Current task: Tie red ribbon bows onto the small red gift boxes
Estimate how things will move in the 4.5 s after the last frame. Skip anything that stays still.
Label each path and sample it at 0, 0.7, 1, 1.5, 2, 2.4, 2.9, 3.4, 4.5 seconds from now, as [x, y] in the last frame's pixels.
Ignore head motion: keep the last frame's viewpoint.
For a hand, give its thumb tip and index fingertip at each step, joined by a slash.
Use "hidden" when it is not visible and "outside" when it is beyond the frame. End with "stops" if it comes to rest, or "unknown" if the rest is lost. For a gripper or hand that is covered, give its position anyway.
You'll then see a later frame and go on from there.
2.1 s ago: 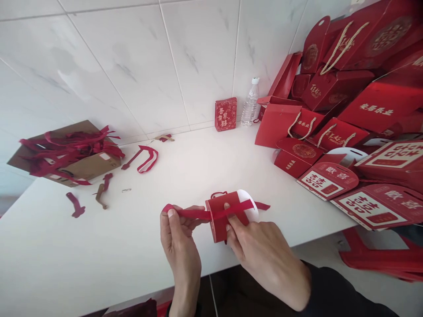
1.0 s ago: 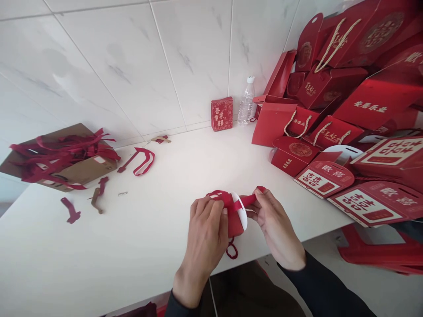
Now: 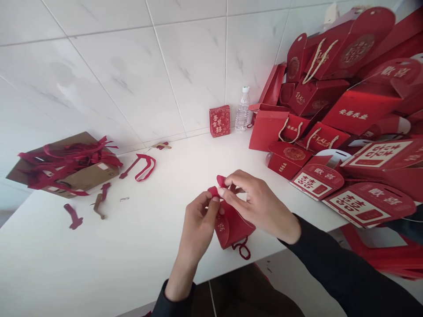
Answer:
red satin ribbon: [217, 188] [234, 210] [225, 207] [224, 200] [228, 212] [228, 216] [226, 222] [226, 233] [232, 219]
left hand: [221, 197]/[223, 209] [230, 207]/[232, 206] [220, 204]/[226, 200] [221, 211]/[226, 212] [214, 223]/[214, 227] [217, 229]/[218, 224] [225, 226]/[228, 216] [227, 235]/[235, 221] [211, 221]/[219, 215]
right hand: [221, 189]/[224, 196] [235, 191]/[229, 202] [227, 204]/[223, 211] [233, 191]/[236, 201] [258, 200]/[270, 210] [262, 201]/[268, 210] [244, 201]/[243, 203] [255, 205]/[255, 211] [258, 205]/[259, 202]

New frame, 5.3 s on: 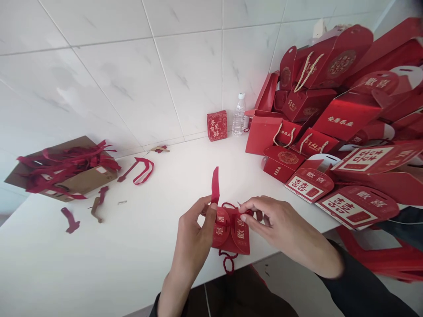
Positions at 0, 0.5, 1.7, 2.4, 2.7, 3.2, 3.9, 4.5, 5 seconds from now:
small red gift box with cord handles: [231, 231] [232, 229] [234, 232] [235, 231] [236, 232] [240, 235] [240, 233] [242, 229] [241, 239]
red satin ribbon: [223, 208] [228, 214] [228, 223] [229, 224] [234, 219] [232, 223] [237, 228] [234, 212] [237, 219]
left hand: [217, 203]/[222, 203] [216, 213]/[219, 212] [229, 228]/[231, 221] [230, 228]/[233, 225] [233, 226]/[233, 224] [221, 223]/[222, 224] [211, 232]/[212, 230] [221, 189]/[224, 182] [210, 221]/[210, 219]
right hand: [244, 213]/[240, 215] [254, 208]/[248, 203] [244, 224]/[243, 229] [246, 224]/[246, 231] [247, 226]/[247, 231] [257, 217]/[257, 221] [263, 215]/[264, 223] [250, 195]/[246, 178] [261, 207]/[265, 220]

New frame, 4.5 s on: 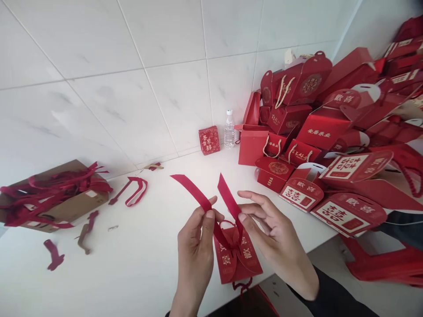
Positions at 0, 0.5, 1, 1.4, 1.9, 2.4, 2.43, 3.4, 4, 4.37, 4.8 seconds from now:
small red gift box with cord handles: [237, 253] [239, 261] [237, 262] [241, 258] [242, 258] [238, 258] [238, 259] [237, 259] [237, 256] [241, 254] [242, 261]
red satin ribbon: [228, 233] [234, 239] [236, 248] [238, 251] [239, 247] [231, 244] [231, 244] [223, 254] [233, 260] [232, 241] [234, 238]
left hand: [213, 210]/[217, 201] [206, 244]/[206, 241] [215, 257]/[215, 274] [221, 252]/[217, 255] [226, 239]/[226, 246] [223, 233]/[220, 230] [223, 232]/[218, 229] [196, 252]/[205, 251] [228, 266]/[240, 275] [232, 242]/[221, 229] [235, 238]/[241, 238]
right hand: [243, 214]/[238, 196] [256, 224]/[263, 237] [257, 227]/[261, 235] [262, 235]/[255, 229] [246, 227]/[238, 220] [245, 240]/[237, 232] [247, 240]/[239, 234] [250, 241]/[250, 246] [250, 240]/[250, 246] [247, 241]/[242, 244] [241, 242]/[237, 247]

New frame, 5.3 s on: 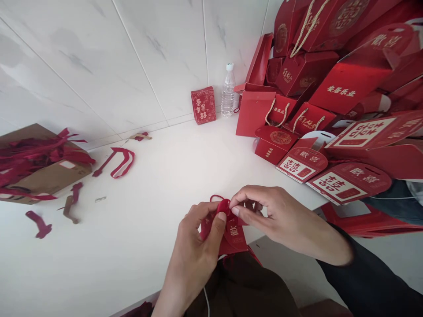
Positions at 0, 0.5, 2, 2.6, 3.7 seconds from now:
red satin ribbon: [224, 209] [224, 211] [223, 216] [226, 217] [226, 233]
left hand: [226, 213]/[230, 206] [222, 213]/[230, 214] [218, 217]/[225, 212] [218, 224]/[224, 218] [217, 248]/[220, 233]
right hand: [233, 209]/[232, 214] [228, 211]/[226, 218] [229, 214]/[216, 204] [229, 207]/[217, 210] [237, 197]/[235, 203]

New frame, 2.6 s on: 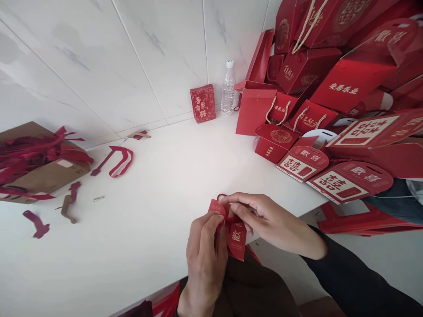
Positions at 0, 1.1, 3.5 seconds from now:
red satin ribbon: [226, 217] [226, 232] hidden
left hand: [218, 224]/[224, 218] [216, 248]/[220, 233] unknown
right hand: [229, 207]/[216, 209] [237, 197]/[235, 202] unknown

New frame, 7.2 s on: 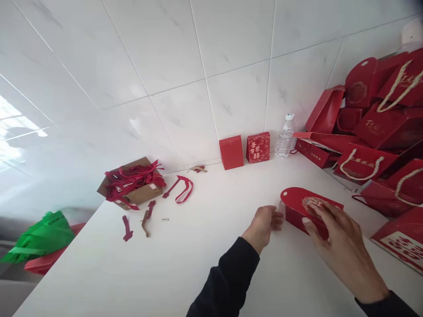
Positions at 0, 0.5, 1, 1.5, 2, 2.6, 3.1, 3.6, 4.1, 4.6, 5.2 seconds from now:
red gift box with round gold emblem: [309, 212] [292, 220] [258, 228] [258, 228] [258, 228] [258, 228] [258, 228] [258, 228] [258, 228] [264, 286] [264, 286]
red satin ribbon: [184, 188] [184, 188] [184, 188] [183, 196] [303, 297] [394, 276] [351, 308] [317, 294] [302, 310] [328, 316] outside
left hand: [277, 202]/[278, 205] [268, 212]/[269, 209] [195, 196]/[191, 193] [188, 203]/[185, 202] outside [261, 235]/[243, 197] [255, 296]/[244, 253] [291, 314]/[284, 261] [268, 297]/[270, 269] [262, 288]/[273, 278] [266, 285]/[275, 276]
right hand: [307, 218]/[306, 204] [315, 224]/[311, 219] [309, 263]/[296, 258] unknown

